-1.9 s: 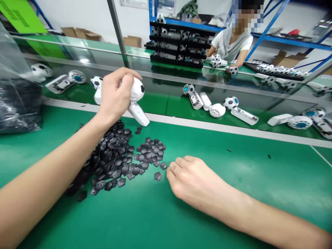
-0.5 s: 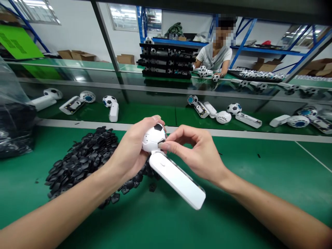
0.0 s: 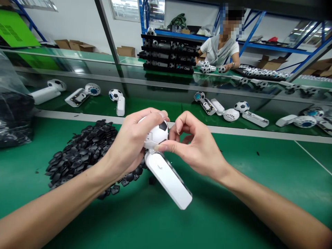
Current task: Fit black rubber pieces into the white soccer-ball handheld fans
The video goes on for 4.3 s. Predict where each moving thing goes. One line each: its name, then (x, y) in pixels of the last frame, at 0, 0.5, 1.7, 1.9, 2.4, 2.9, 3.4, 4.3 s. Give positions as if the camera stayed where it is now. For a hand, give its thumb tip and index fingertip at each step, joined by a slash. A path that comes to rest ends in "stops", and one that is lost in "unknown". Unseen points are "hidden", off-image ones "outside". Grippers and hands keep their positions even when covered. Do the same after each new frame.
white soccer-ball handheld fan: (164, 165) (162, 171) (139, 133) (136, 127) (142, 146) (142, 149) (161, 121) (132, 94)
black pentagon rubber piece: hidden hidden (165, 136) (164, 133) (161, 146) (162, 150) hidden hidden
right hand: (150, 149)/(178, 135) (153, 138)/(169, 135) (159, 140)/(164, 142) (160, 135)/(168, 134) (148, 165)/(169, 152) (148, 166)/(169, 144) (150, 143)/(149, 118) (155, 183)/(153, 185)

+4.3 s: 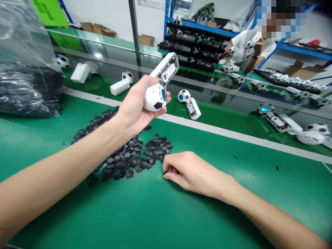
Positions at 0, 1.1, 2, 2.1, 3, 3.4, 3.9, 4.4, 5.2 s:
white soccer-ball handheld fan: (161, 83) (176, 101) (190, 103) (188, 101) (168, 52) (162, 53) (165, 67) (185, 96) (189, 123)
black pentagon rubber piece: (164, 174) (200, 126) hidden hidden hidden hidden hidden hidden hidden
black pentagon rubber piece: hidden hidden hidden hidden (154, 162) (160, 168) (169, 157) (185, 120) hidden
left hand: (161, 79)/(165, 78) (189, 103)/(181, 106) (198, 111)/(187, 106) (199, 109)/(188, 106) (162, 59)/(166, 75) (161, 57)/(162, 73) (171, 71)/(167, 83) (177, 96)/(176, 92) (189, 129)/(191, 112)
right hand: (168, 174)/(166, 176) (187, 131)/(189, 134) (171, 141)/(194, 136) (171, 139)/(195, 136) (154, 162)/(156, 162) (171, 167)/(165, 174) (180, 159)/(169, 170) (183, 127)/(189, 120) (177, 142)/(179, 129)

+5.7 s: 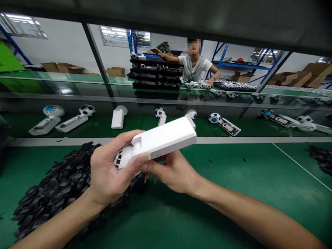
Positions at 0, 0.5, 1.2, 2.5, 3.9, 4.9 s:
white soccer-ball handheld fan: (156, 143) (146, 132) (159, 148) (204, 125) stops
white soccer-ball handheld fan: (119, 118) (119, 118) (119, 118) (144, 111) (129, 128) (137, 146)
black pentagon rubber piece: hidden hidden hidden (146, 169) (146, 150) (144, 140)
left hand: (147, 150)/(148, 138) (124, 130)/(145, 137) (142, 152)/(154, 141) (151, 111)/(147, 111) (141, 126)/(135, 119) (137, 126)/(142, 129)
right hand: (126, 174)/(135, 154) (133, 182)/(154, 155) (128, 177)/(133, 164) (149, 171)/(146, 170) (143, 150)/(146, 151) (135, 141)/(149, 146)

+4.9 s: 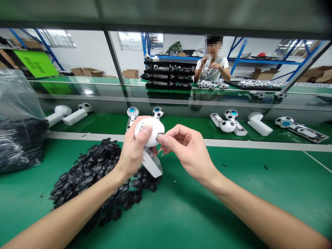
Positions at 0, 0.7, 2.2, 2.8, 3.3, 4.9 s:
white soccer-ball handheld fan: (150, 144) (150, 142) (142, 135) (161, 160) (160, 161) (135, 134)
black pentagon rubber piece: (159, 138) (165, 136) (142, 122) (150, 129) (156, 134) hidden
black pentagon rubber piece: hidden hidden (157, 140) (154, 145) (157, 150) hidden
left hand: (152, 124)/(155, 127) (165, 123)/(161, 126) (143, 117)/(141, 118) (150, 124)/(148, 129) (156, 129)/(152, 134) (147, 117)/(145, 122)
right hand: (152, 138)/(163, 144) (152, 139)/(179, 134) (158, 140)/(157, 144) (154, 146)/(156, 146) (151, 152)/(161, 156) (162, 160)/(160, 163)

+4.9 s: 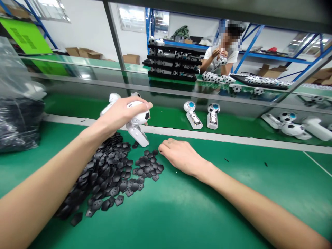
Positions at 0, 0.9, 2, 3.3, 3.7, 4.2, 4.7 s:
white soccer-ball handheld fan: (138, 122) (146, 143) (149, 148) (143, 121) (142, 94) (139, 92) (165, 109)
black pentagon rubber piece: (160, 151) (162, 146) (166, 147) hidden hidden hidden hidden
black pentagon rubber piece: hidden hidden hidden (159, 168) (176, 150) (168, 155) (176, 128)
left hand: (153, 104)/(149, 110) (161, 149)/(159, 138) (170, 148)/(169, 148) (147, 106)/(145, 125) (143, 102)/(144, 86) (138, 89)/(140, 91) (168, 113)/(166, 118)
right hand: (164, 150)/(162, 154) (155, 153)/(168, 149) (150, 157)/(178, 145) (172, 176)/(165, 177) (179, 148)/(178, 155) (170, 153)/(167, 156) (171, 133)/(175, 128)

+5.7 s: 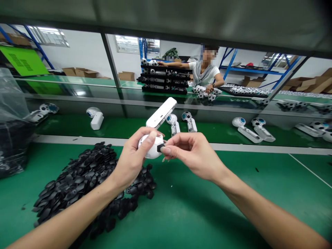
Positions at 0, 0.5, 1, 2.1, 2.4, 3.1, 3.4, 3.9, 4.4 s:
white soccer-ball handheld fan: (157, 128) (154, 123) (149, 122) (139, 116) (143, 118) (142, 121) (156, 131) (163, 142) (167, 144)
black pentagon rubber piece: hidden hidden hidden (158, 151) (161, 147) (160, 141) (158, 145) hidden hidden
left hand: (157, 134)/(158, 139) (165, 144)/(154, 137) (162, 139)/(153, 130) (137, 122)/(141, 118) (143, 125)/(145, 121) (141, 118)/(147, 118) (147, 132)/(147, 126) (159, 146)/(157, 136) (164, 151)/(163, 139)
right hand: (154, 154)/(163, 153) (161, 147)/(156, 152) (155, 166)/(151, 163) (157, 153)/(157, 152) (157, 149)/(160, 147) (159, 140)/(159, 142) (153, 144)/(158, 146) (146, 159)/(151, 153) (144, 163)/(149, 155)

